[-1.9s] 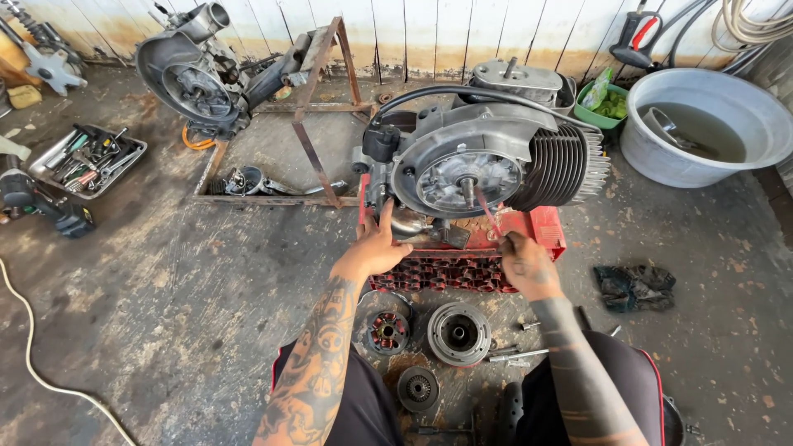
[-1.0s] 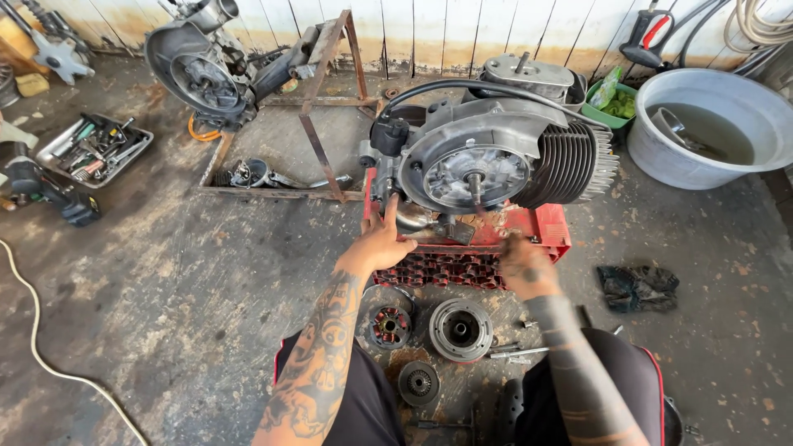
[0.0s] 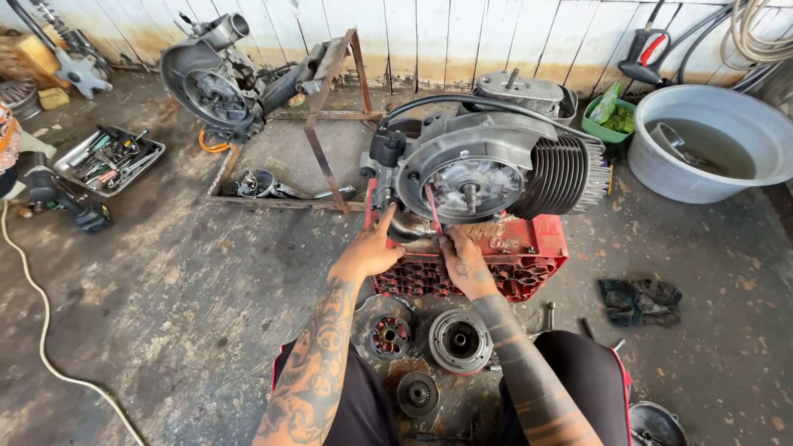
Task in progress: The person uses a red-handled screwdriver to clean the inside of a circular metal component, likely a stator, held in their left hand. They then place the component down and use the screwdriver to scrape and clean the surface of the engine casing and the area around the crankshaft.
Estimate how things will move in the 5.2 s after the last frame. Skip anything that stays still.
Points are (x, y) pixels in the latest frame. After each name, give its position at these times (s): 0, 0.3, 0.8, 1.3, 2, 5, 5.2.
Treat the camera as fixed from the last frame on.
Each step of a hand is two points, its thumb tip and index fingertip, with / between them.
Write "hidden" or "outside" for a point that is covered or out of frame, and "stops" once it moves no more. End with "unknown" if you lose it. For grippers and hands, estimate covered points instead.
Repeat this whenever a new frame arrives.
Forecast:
thin red-handled cleaning tool: (439, 227) (469, 227) (463, 219) (462, 205) (532, 238) (460, 185) (460, 174)
left hand: (404, 244)/(393, 204) (405, 244)/(395, 204) (405, 248)/(394, 206) (412, 254)/(398, 213) (408, 272)/(397, 229) (401, 165)/(385, 120) (402, 166)/(386, 120)
right hand: (446, 236)/(443, 232) (478, 239)/(484, 242) (472, 235)/(467, 229) (473, 216)/(458, 195) (556, 277)/(545, 241) (485, 212)/(464, 180) (483, 199)/(461, 172)

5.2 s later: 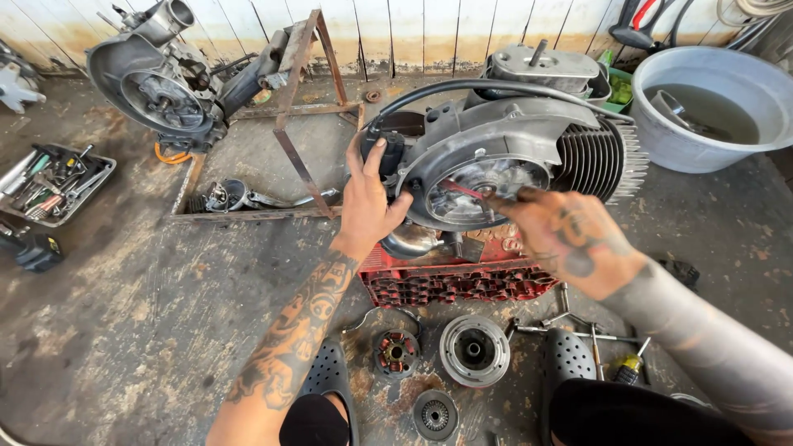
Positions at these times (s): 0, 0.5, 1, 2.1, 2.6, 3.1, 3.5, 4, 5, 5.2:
thin red-handled cleaning tool: (483, 198) (488, 198) (470, 210) (496, 199) (521, 180) (521, 185) (555, 177) (567, 199) (568, 227) (575, 234)
right hand: (515, 227)/(484, 195) (522, 233)/(484, 181) (518, 235)/(493, 215) (526, 218)/(500, 195) (538, 197)/(520, 188) (539, 194)/(526, 184) (568, 193)/(545, 174) (580, 216)/(595, 201) (592, 244)/(585, 246) (594, 245)/(593, 253)

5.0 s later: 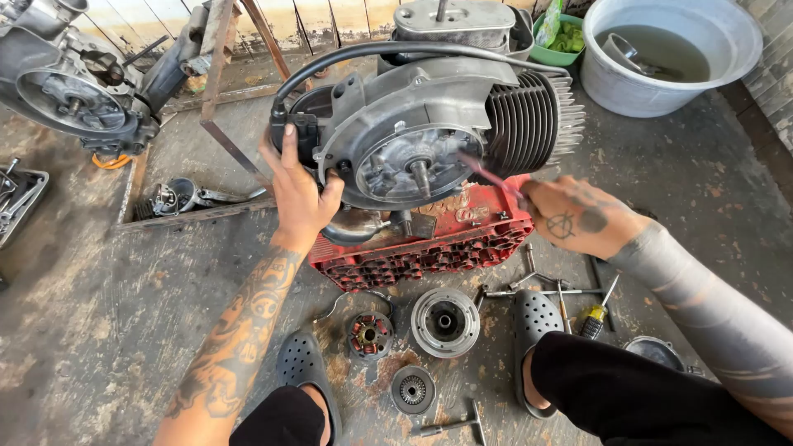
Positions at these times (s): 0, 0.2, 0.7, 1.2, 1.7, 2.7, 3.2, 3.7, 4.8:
thin red-handled cleaning tool: (511, 191) (518, 197) (507, 211) (503, 217) (509, 200) (496, 184) (452, 201) (458, 194) (414, 211)
right hand: (535, 204)/(530, 208) (536, 206)/(538, 213) (518, 228)/(525, 227) (515, 226)/(514, 222) (522, 216)/(525, 221) (501, 186)/(507, 183) (465, 203)/(460, 198) (471, 199)/(473, 196) (429, 216)/(432, 237)

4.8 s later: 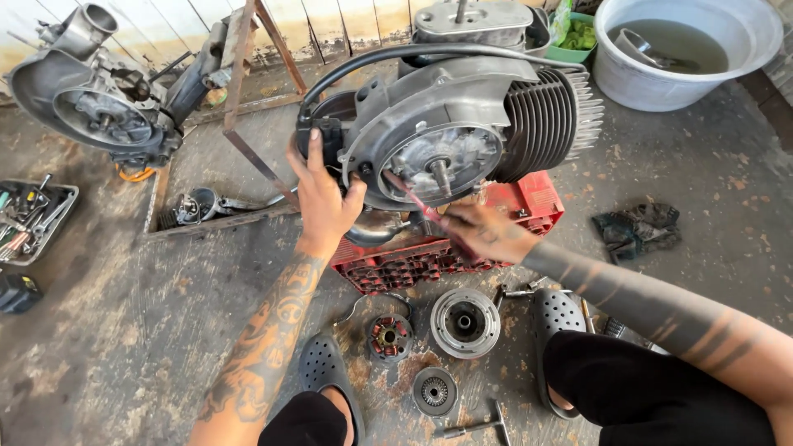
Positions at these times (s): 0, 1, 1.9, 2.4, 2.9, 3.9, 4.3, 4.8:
thin red-handled cleaning tool: (430, 214) (504, 194) (458, 200) (450, 197) (423, 233) (412, 214) (412, 216) (407, 222)
right hand: (444, 219)/(448, 239) (582, 207)/(550, 203) (470, 206)/(470, 202) (469, 200)/(469, 206) (433, 247)/(439, 268) (409, 228)/(409, 255) (399, 230)/(402, 255) (409, 226)/(401, 248)

